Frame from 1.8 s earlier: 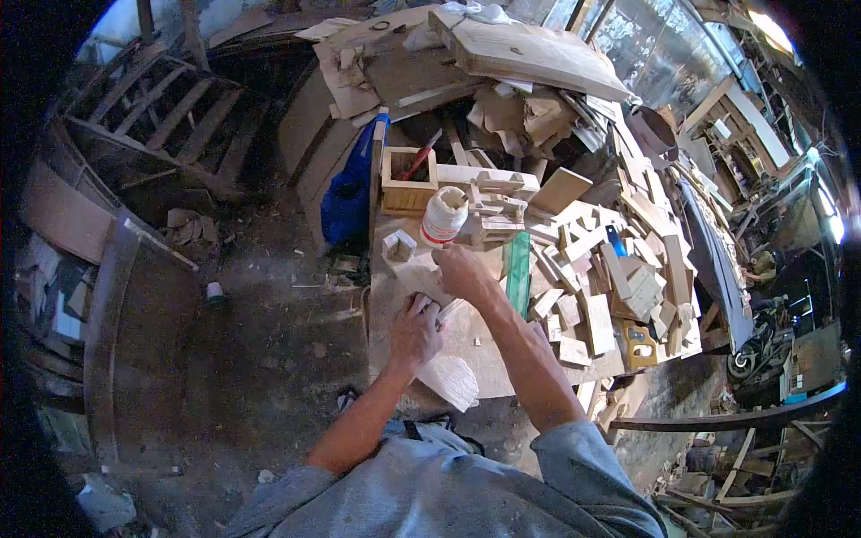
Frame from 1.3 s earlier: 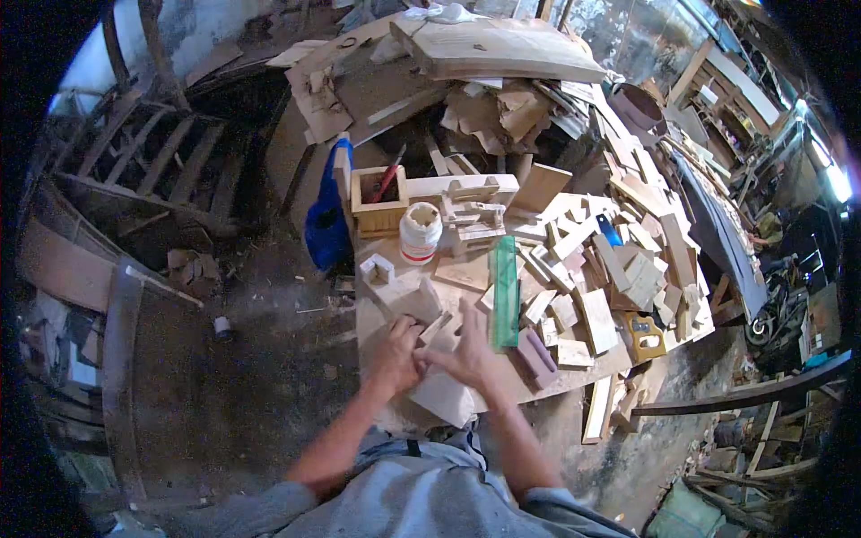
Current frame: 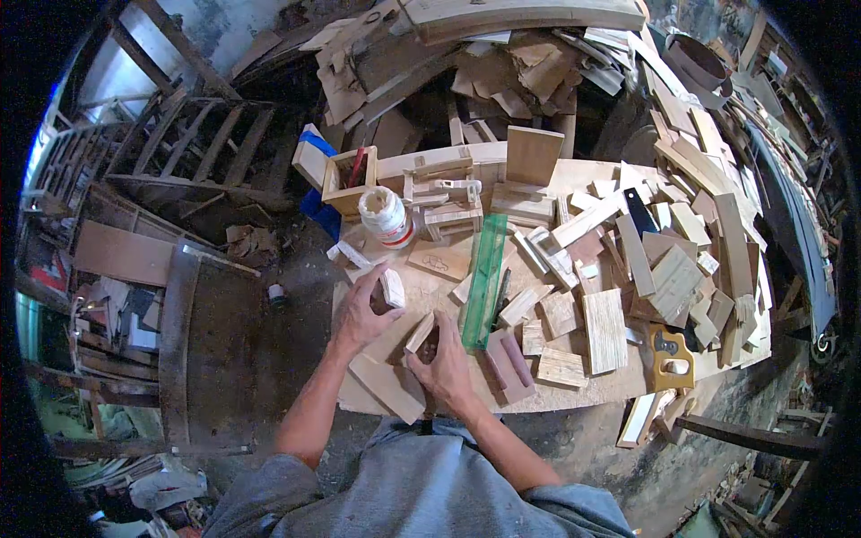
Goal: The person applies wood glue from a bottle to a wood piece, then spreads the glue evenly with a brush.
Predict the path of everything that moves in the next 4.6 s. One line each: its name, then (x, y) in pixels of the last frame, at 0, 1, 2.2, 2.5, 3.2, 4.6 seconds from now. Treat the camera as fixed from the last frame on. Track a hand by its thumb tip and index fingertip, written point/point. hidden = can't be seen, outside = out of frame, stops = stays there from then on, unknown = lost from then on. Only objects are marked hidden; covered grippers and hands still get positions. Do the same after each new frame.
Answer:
small rectangular wooden block: (421, 334) (419, 333) (390, 319) (392, 319) (392, 318) (433, 319)
left hand: (401, 313)/(384, 263) (397, 316)/(372, 250) (384, 279)/(383, 260) (385, 281)/(384, 263) (376, 276)/(383, 263) (331, 297)/(328, 255)
right hand: (411, 354)/(440, 312) (409, 355)/(438, 311) (381, 336)/(410, 303) (382, 336)/(409, 302) (382, 337)/(412, 303) (421, 330)/(459, 313)

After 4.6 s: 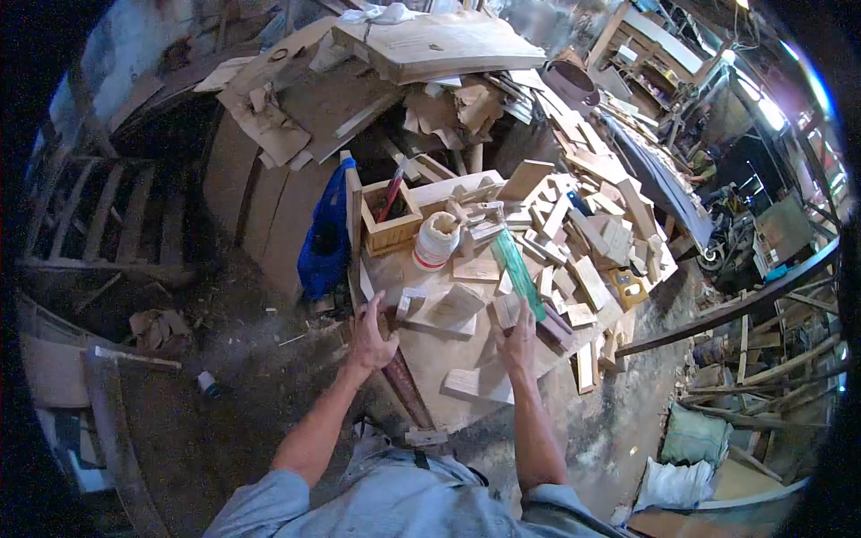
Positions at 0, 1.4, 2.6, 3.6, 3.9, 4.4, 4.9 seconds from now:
left hand: (392, 333)/(379, 291) (388, 320)/(403, 292) (385, 308)/(401, 289) (417, 292)/(423, 287) (437, 291)/(444, 283) stops
right hand: (496, 325)/(526, 297) (471, 329)/(477, 326) (470, 327)/(475, 324) (466, 284)/(492, 276) (456, 273)/(483, 273) stops

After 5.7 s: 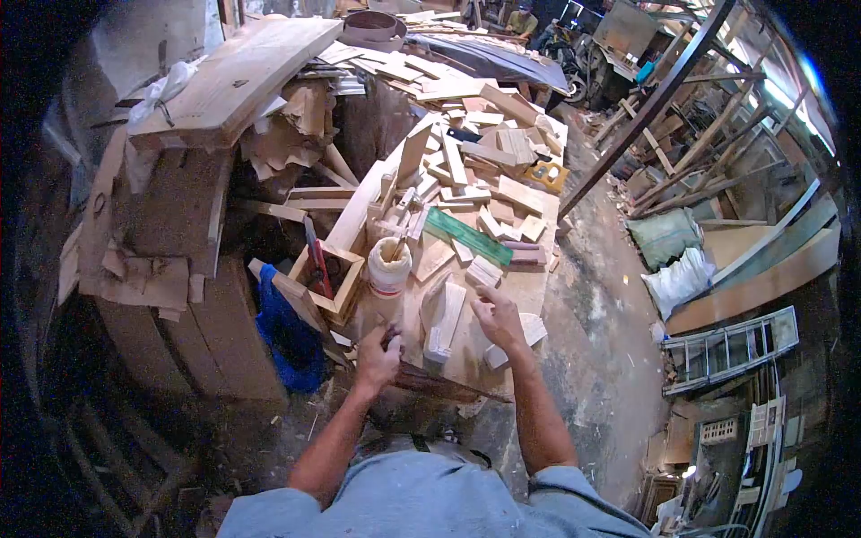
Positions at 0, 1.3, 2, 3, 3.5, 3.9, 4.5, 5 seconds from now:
shaped flat wooden side panel: (525, 335) (515, 337) (448, 314) stops
left hand: (397, 337)/(395, 325) (501, 371)/(493, 354) (454, 371)/(421, 364) (455, 358)/(422, 348) (453, 360)/(421, 349) (452, 361)/(420, 349) (448, 369)/(417, 354) (445, 372)/(419, 354)
right hand: (474, 300)/(478, 288) (527, 342)/(540, 316) (469, 285)/(460, 266) (465, 286)/(457, 266) (463, 287)/(455, 266) (463, 286)/(456, 265) (463, 286)/(454, 269) (462, 286)/(453, 271)

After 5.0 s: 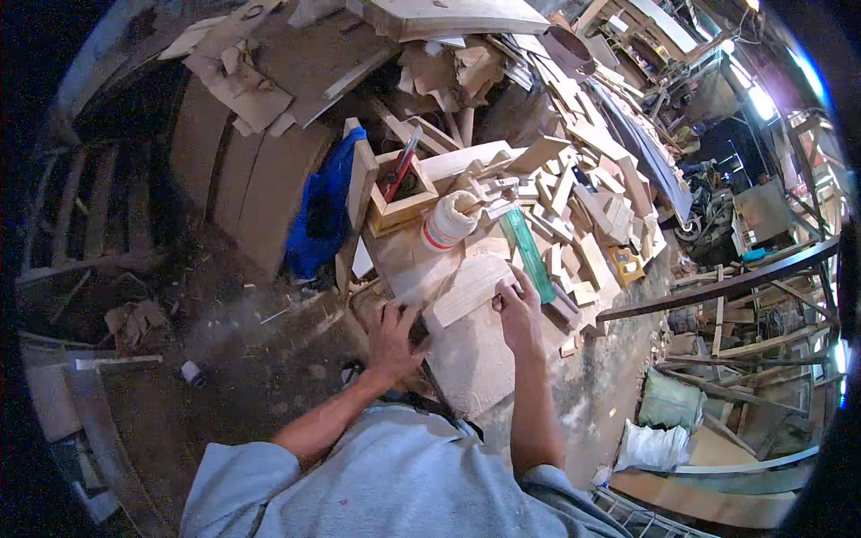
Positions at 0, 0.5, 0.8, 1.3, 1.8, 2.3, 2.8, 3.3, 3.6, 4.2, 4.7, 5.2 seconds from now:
shaped flat wooden side panel: (470, 289) (469, 291) (471, 289) (469, 290) (470, 291) (505, 302) (466, 377) (451, 398) (439, 334) (375, 266) (495, 294) (444, 319)
left hand: (426, 344)/(418, 309) (431, 340)/(418, 308) (441, 341)/(421, 305) (445, 335)/(426, 304) (444, 334)/(426, 305) (431, 348)/(418, 315) (471, 381)/(473, 367) (444, 406)/(444, 391) (445, 361)/(444, 316) (383, 269)/(379, 240) (453, 335)/(433, 284) (402, 310)/(388, 294)
right hand: (500, 282)/(501, 266) (502, 283)/(504, 266) (504, 284)/(507, 266) (501, 284)/(504, 266) (503, 283)/(505, 267) (543, 300)/(548, 282) (491, 399)/(469, 414) (486, 417)/(474, 416) (482, 368)/(484, 351) (482, 211)/(482, 210) (527, 287)/(529, 272) (480, 343)/(470, 331)

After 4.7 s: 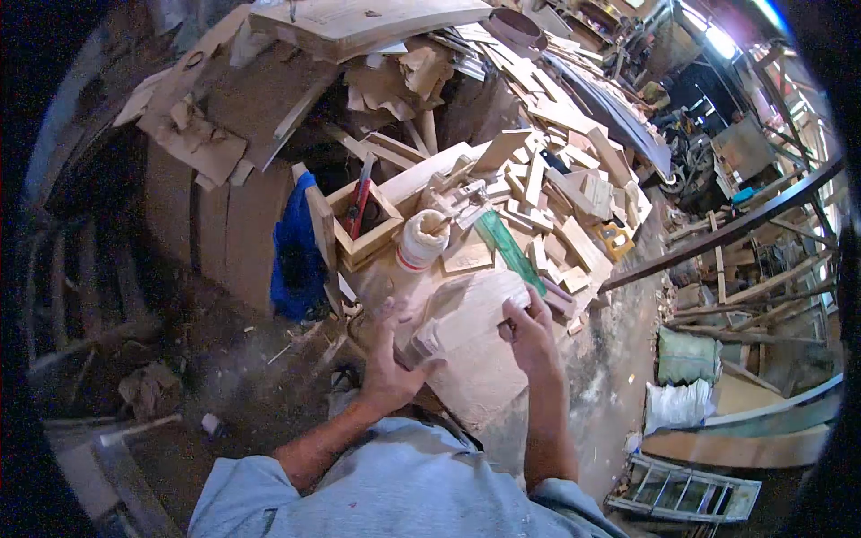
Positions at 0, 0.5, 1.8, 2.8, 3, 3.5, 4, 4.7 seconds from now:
shaped flat wooden side panel: (478, 311) (430, 349) (373, 373) (394, 374) (392, 374) (388, 375) (394, 380) (401, 382)
thin wooden glue brush: (443, 223) (443, 223) (490, 284) (471, 335) (465, 339) (460, 351) (464, 358) (470, 352)
left hand: (442, 360)/(412, 316) (385, 350)/(370, 334) (375, 362)/(390, 339) (400, 379)/(408, 342) (399, 378)/(406, 341) (394, 384)/(402, 339) (400, 384)/(410, 344) (406, 390)/(416, 353)
right hand: (509, 299)/(509, 280) (469, 366)/(458, 354) (546, 291)/(540, 294) (506, 357)/(505, 347) (502, 361)/(499, 352) (497, 372)/(495, 362) (504, 381)/(504, 372) (504, 370)/(503, 361)

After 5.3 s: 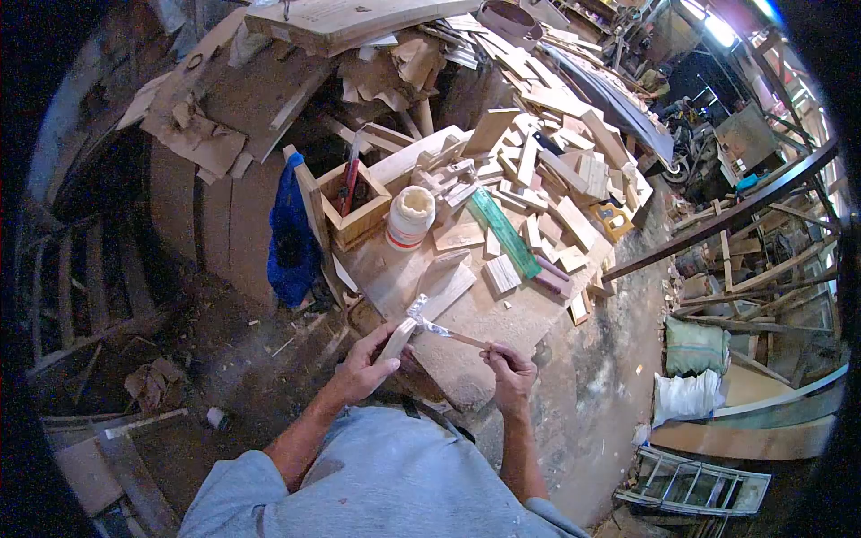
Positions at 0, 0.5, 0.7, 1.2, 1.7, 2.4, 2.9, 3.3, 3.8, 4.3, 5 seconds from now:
shaped flat wooden side panel: (393, 347) (383, 352) (382, 352) (380, 353) (370, 284) (391, 352) (403, 354) stops
thin wooden glue brush: (456, 336) (454, 340) (454, 344) (461, 312) (458, 201) (496, 238) (460, 315) (458, 314) (460, 317) (462, 315) (468, 298)
left hand: (394, 364)/(408, 326) (386, 365)/(398, 321) (386, 364)/(397, 321) (381, 358)/(394, 321) (368, 313)/(379, 268) (379, 371)/(400, 330) (391, 373)/(421, 331) stops
right hand: (495, 354)/(491, 346) (494, 353)/(487, 347) (498, 355)/(491, 351) (506, 322)/(497, 318) (505, 207)/(505, 204) (538, 231)/(535, 235) (498, 312)/(493, 315) (497, 320)/(493, 314) (498, 327)/(494, 318) (501, 325)/(497, 316) (509, 315)/(506, 307)

